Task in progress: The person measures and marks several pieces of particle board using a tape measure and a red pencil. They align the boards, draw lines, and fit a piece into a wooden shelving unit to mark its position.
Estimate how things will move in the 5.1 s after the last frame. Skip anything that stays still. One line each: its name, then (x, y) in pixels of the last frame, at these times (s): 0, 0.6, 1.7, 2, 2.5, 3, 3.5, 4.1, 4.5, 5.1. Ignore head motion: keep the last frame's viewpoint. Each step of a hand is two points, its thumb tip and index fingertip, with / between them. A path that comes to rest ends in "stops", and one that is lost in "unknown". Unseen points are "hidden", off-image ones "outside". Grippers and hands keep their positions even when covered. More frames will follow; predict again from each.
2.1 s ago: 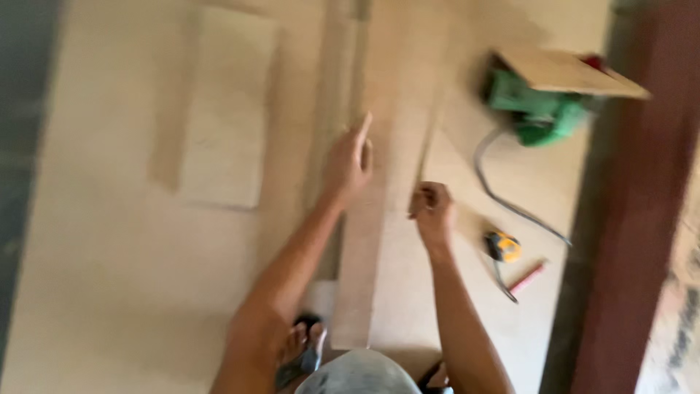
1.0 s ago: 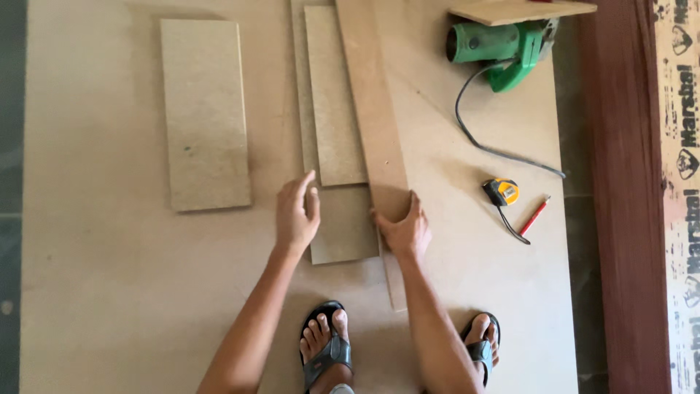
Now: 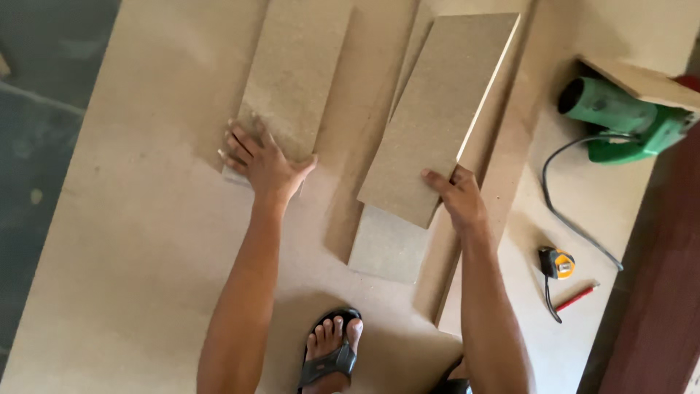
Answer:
short particle board with green spot: (290, 82) (269, 128) (194, 144) (199, 143) (190, 182) stops
short plain particle board: (440, 118) (347, 126) (259, 194) (260, 195) (233, 246) (251, 237) (255, 230) (255, 229) (256, 231) (250, 235)
left hand: (315, 163)/(251, 116) (275, 200)/(214, 157) (236, 126)/(189, 101) (222, 116)/(188, 92) (208, 170)/(181, 140) (155, 288)/(129, 290) (170, 277)/(139, 281) (171, 276)/(139, 280) (171, 277)/(140, 281) (171, 269)/(126, 278)
right hand: (426, 174)/(426, 166) (336, 174)/(361, 143) (287, 239)/(288, 214) (283, 244)/(269, 197) (255, 296)/(233, 250) (304, 175)/(310, 150) (314, 161)/(315, 134) (315, 163)/(313, 133) (312, 163)/(311, 138) (306, 177)/(308, 139)

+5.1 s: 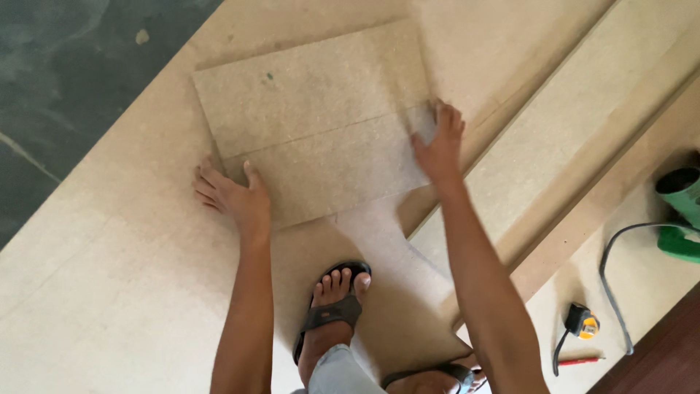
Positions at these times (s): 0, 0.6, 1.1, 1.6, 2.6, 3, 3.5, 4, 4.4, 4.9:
red pencil: (580, 360) (580, 360) (580, 360) (526, 300) (386, 144) (335, 125) (318, 132) (392, 107) (332, 146) (350, 154)
left hand: (254, 163)/(212, 150) (324, 125)/(303, 48) unknown
right hand: (409, 138)/(433, 103) (337, 215)/(343, 160) (336, 207)/(352, 160) (590, 313)/(607, 313) (357, 142)/(356, 138) (305, 130)/(307, 125) (291, 134)/(294, 127) (366, 110)/(366, 105) (307, 149)/(307, 144) (325, 153)/(326, 147)

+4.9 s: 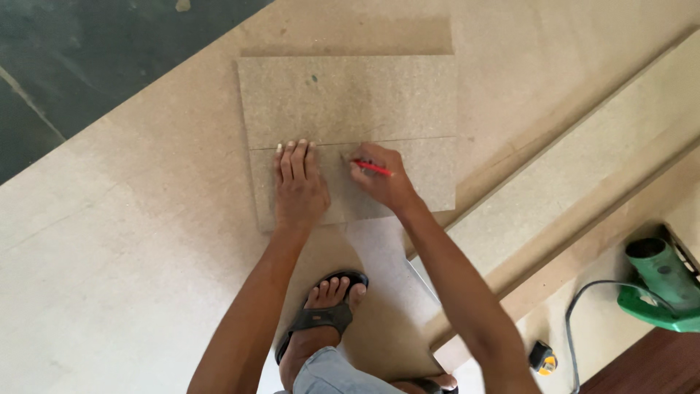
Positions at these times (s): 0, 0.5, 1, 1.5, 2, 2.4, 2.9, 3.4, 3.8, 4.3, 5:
red pencil: (371, 167) (432, 164) (389, 181) (391, 179) (389, 182) (301, 207) (263, 202) (279, 200) (273, 205) (291, 197) (259, 98)
left hand: (317, 171)/(308, 143) (317, 169)/(310, 142) (318, 172)/(309, 143) (319, 168)/(310, 142) (316, 172)/(308, 143) (228, 190)/(224, 162) (226, 193)/(222, 160) (227, 190)/(224, 159) (227, 191)/(225, 161) (228, 171)/(223, 140) (231, 164)/(224, 130)
right hand: (352, 163)/(355, 157) (409, 156)/(410, 152) (375, 160)/(375, 149) (375, 161)/(376, 149) (379, 159)/(378, 151) (294, 191)/(293, 187) (268, 185)/(266, 178) (285, 184)/(285, 176) (281, 190)/(279, 183) (290, 183)/(290, 181) (269, 91)/(267, 86)

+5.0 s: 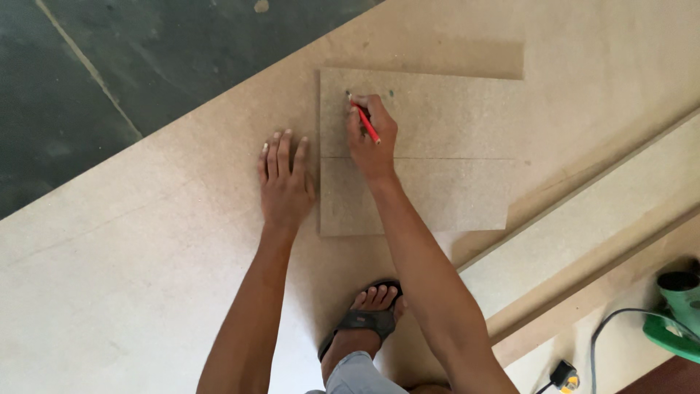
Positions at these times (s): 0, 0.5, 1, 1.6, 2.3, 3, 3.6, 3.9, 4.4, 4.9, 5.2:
short particle board with green spot: (420, 116) (420, 116) (420, 116) (427, 110) (437, 107) (470, 136) (457, 140) (466, 139) (497, 131) (468, 137) (472, 145)
short plain particle board: (418, 196) (418, 196) (418, 196) (423, 188) (482, 152) (516, 168) (521, 172) (521, 174) (649, 223) (509, 154) (494, 155)
red pencil: (366, 121) (374, 170) (417, 219) (420, 211) (461, 227) (518, 220) (525, 227) (526, 225) outside (505, 195) (498, 200)
left hand: (303, 172)/(303, 139) (303, 173)/(302, 140) (302, 172)/(302, 141) (366, 124)/(360, 66) (391, 168)/(363, 126) (437, 192)/(416, 197) (436, 199)/(419, 205) (447, 200)/(432, 199) (476, 229)/(468, 179) (446, 256)/(416, 212) (446, 260)/(444, 209)
right hand: (355, 108)/(354, 103) (363, 156)/(362, 152) (404, 208)/(415, 190) (407, 206)/(418, 191) (440, 214)/(482, 209) (512, 206)/(522, 215) (514, 208)/(525, 205) (514, 209)/(521, 207) (656, 249)/(668, 271) (491, 181)/(521, 158) (466, 205)/(509, 172)

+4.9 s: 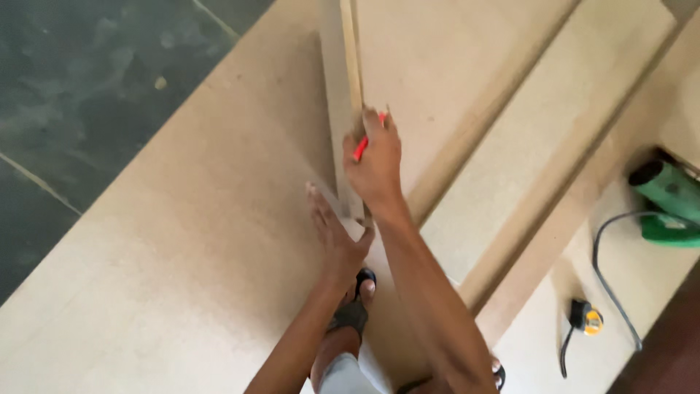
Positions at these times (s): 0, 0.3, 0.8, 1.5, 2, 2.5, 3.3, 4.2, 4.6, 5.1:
short particle board with green spot: (338, 104) (344, 108) (349, 121) (350, 124) (348, 108) (357, 117) hidden hidden hidden hidden
short plain particle board: (353, 98) (361, 109) (361, 122) (359, 126) (353, 111) (356, 125) hidden hidden hidden hidden
red pencil: (370, 136) (376, 144) (394, 181) (389, 185) (374, 172) (383, 187) hidden hidden hidden hidden
left hand: (371, 219)/(315, 186) (377, 224)/(345, 175) (361, 224)/(339, 169) (352, 222)/(341, 172) (348, 156)/(333, 131) (371, 145)/(357, 135) unknown
right hand: (352, 129)/(364, 98) (350, 160)/(373, 117) (372, 166)/(367, 156) (364, 173)/(363, 161) (352, 155)/(362, 138) (373, 168)/(368, 160) unknown

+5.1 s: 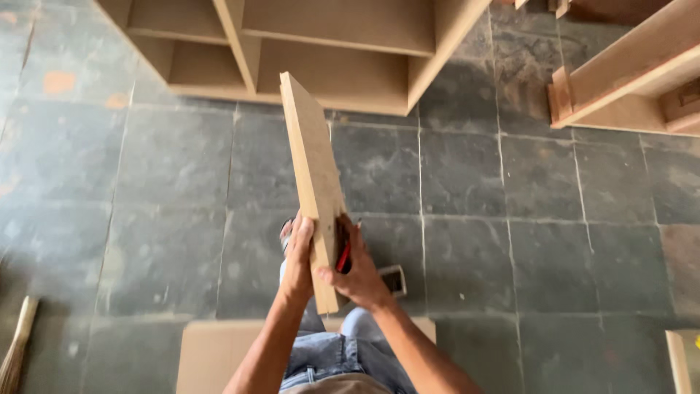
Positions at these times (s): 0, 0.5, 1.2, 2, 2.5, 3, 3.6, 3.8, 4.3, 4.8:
short particle board with green spot: (305, 192) (325, 66) (328, 42) (334, 29) (326, 3) outside outside outside outside outside
short plain particle board: (322, 186) (339, 74) (351, 7) outside outside outside outside outside hidden hidden
red pencil: (346, 254) (344, 109) (404, 25) outside hidden hidden outside outside outside outside
left hand: (307, 220)/(321, 203) (320, 77)/(353, 83) (315, 36)/(338, 45) (317, 34)/(345, 44) (352, 28)/(307, 10) (320, 30)/outside outside outside outside outside
right hand: (319, 273)/(345, 217) (319, 115)/(352, 91) (385, 34)/(389, 14) outside (339, 7)/(332, 11) outside outside outside outside outside

